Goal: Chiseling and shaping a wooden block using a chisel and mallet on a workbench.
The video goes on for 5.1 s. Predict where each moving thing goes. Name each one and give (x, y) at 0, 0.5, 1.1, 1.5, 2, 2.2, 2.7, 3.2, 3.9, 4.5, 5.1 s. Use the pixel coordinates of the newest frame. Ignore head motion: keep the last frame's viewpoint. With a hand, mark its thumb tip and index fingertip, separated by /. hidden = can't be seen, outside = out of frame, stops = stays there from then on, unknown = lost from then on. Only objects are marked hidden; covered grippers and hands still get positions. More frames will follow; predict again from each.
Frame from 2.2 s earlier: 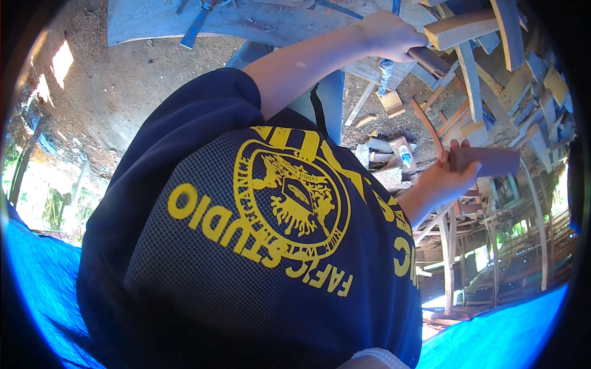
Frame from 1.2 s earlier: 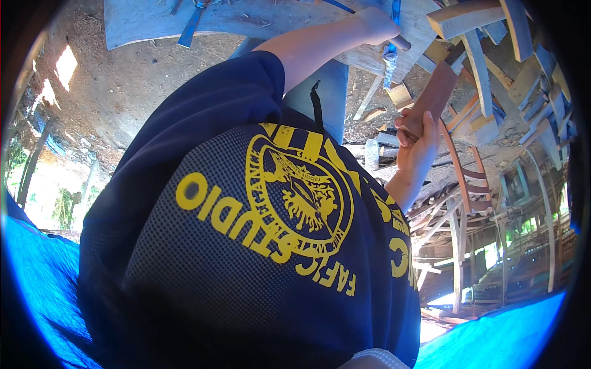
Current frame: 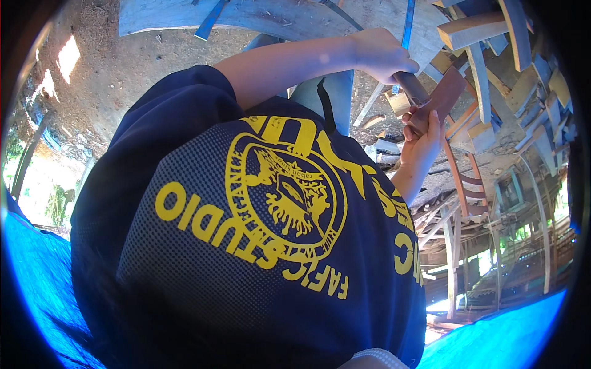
long chisel with dark wooden handle: (410, 87) (418, 69) (421, 62) (422, 63) (424, 61) (417, 56) hidden hidden outside outside outside
reddish-brown wooden block mallet: (438, 101) (457, 119) (480, 184) (481, 183) (442, 120) (424, 111) (348, 19) outside (402, 54) (388, 39) (369, 32)
left hand: (395, 80)/(402, 70) (407, 66)/(407, 58) (408, 60)/(408, 53) (408, 59)/(409, 52) (404, 55)/(406, 49) (400, 53)/(402, 45) (393, 50)/(389, 40) (430, 111)/(428, 101) (314, 11)/outside outside (295, 9)/outside
right hand: (434, 111)/(432, 105) (454, 133)/(451, 125) (459, 174)/(467, 161) (467, 175)/(469, 161) (432, 129)/(435, 125) (416, 124)/(417, 121) (352, 38)/(363, 12) outside (399, 67)/(415, 57) (376, 53)/(400, 42) (353, 55)/(380, 41)

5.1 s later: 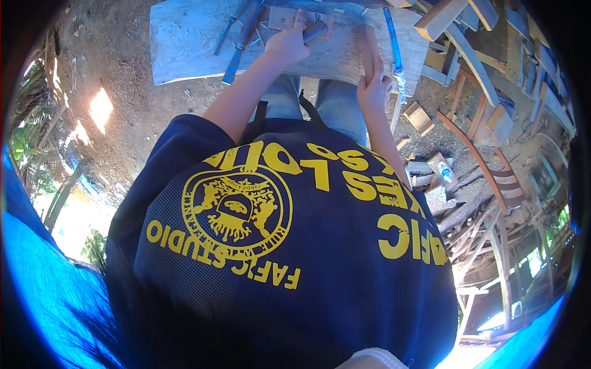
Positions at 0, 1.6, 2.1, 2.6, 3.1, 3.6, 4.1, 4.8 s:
long chisel with dark wooden handle: (314, 31) hidden (120, 190) (194, 103) (388, 66) (423, 38) (426, 33) (416, 22)
reddish-brown wooden block mallet: (369, 54) (362, 43) (362, 43) (362, 43) (370, 39) (357, 37) (360, 36) (378, 63)
right hand: (363, 78)/(380, 59) (476, 90)/(478, 80) outside (312, 13)/(317, 1) (374, 65)/(388, 58) (352, 68)/(382, 50) (353, 69)/(379, 51) (383, 62)/(379, 61)

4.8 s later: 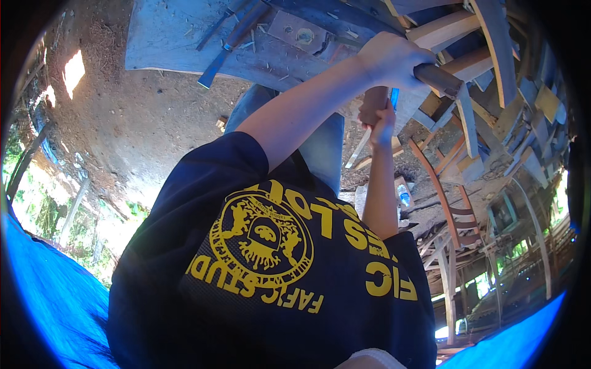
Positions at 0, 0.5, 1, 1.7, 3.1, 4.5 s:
long chisel with dark wooden handle: (435, 78) (433, 74) (435, 80) (430, 73) (361, 105) (421, 105)
reddish-brown wooden block mallet: (374, 101) (486, 138) (474, 128) (473, 138) (446, 124) (453, 135)
left hand: (422, 81)/(424, 67) (423, 77)/(427, 64) (423, 77)/(424, 68) (411, 73)/(414, 65) (345, 109)/(345, 98) (400, 105)/(409, 92)
right hand: (379, 101)/(374, 95) (448, 140)/(460, 133) (458, 149)/(461, 143) (466, 148)/(463, 145) (437, 138)/(436, 136) (446, 145)/(447, 142)

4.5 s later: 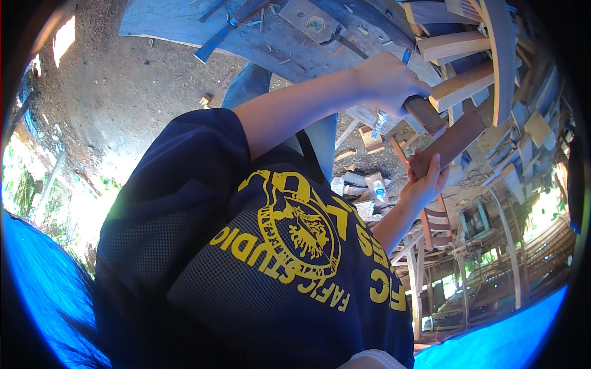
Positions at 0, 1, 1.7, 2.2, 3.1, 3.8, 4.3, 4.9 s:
long chisel with dark wooden handle: (422, 112) (433, 86) (431, 97) (428, 100) hidden (319, 66) (402, 127) (408, 122)
reddish-brown wooden block mallet: (448, 145) (495, 241) (488, 190) (473, 184) (332, 34) (430, 137) (447, 156) (450, 153)
left hand: (401, 108)/(412, 97) (418, 87)/(421, 76) (412, 91)/(417, 85) (409, 93)/(414, 86) (386, 101)/(392, 99) (303, 70)/(321, 38) (387, 124)/(388, 113) (393, 118)/(395, 109)
right hand: (439, 152)/(439, 149) (489, 246)/(491, 212) (478, 184)/(476, 175) (464, 178)/(463, 171) (343, 32)/(346, 18) (429, 149)/(440, 138) (441, 168)/(458, 164) (443, 166)/(459, 161)

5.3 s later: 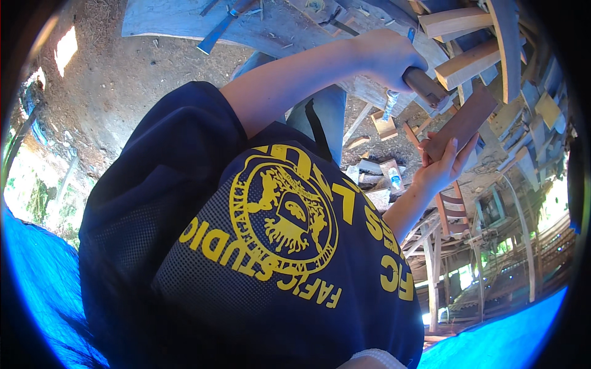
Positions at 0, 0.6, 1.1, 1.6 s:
long chisel with dark wooden handle: (422, 85) (423, 80) (418, 86) (417, 96)
reddish-brown wooden block mallet: (461, 124) (454, 112) (469, 150) (467, 197)
right hand: (455, 137)/(473, 133) (450, 167)/(463, 159) (443, 159)/(452, 150) (428, 151)/(427, 144)

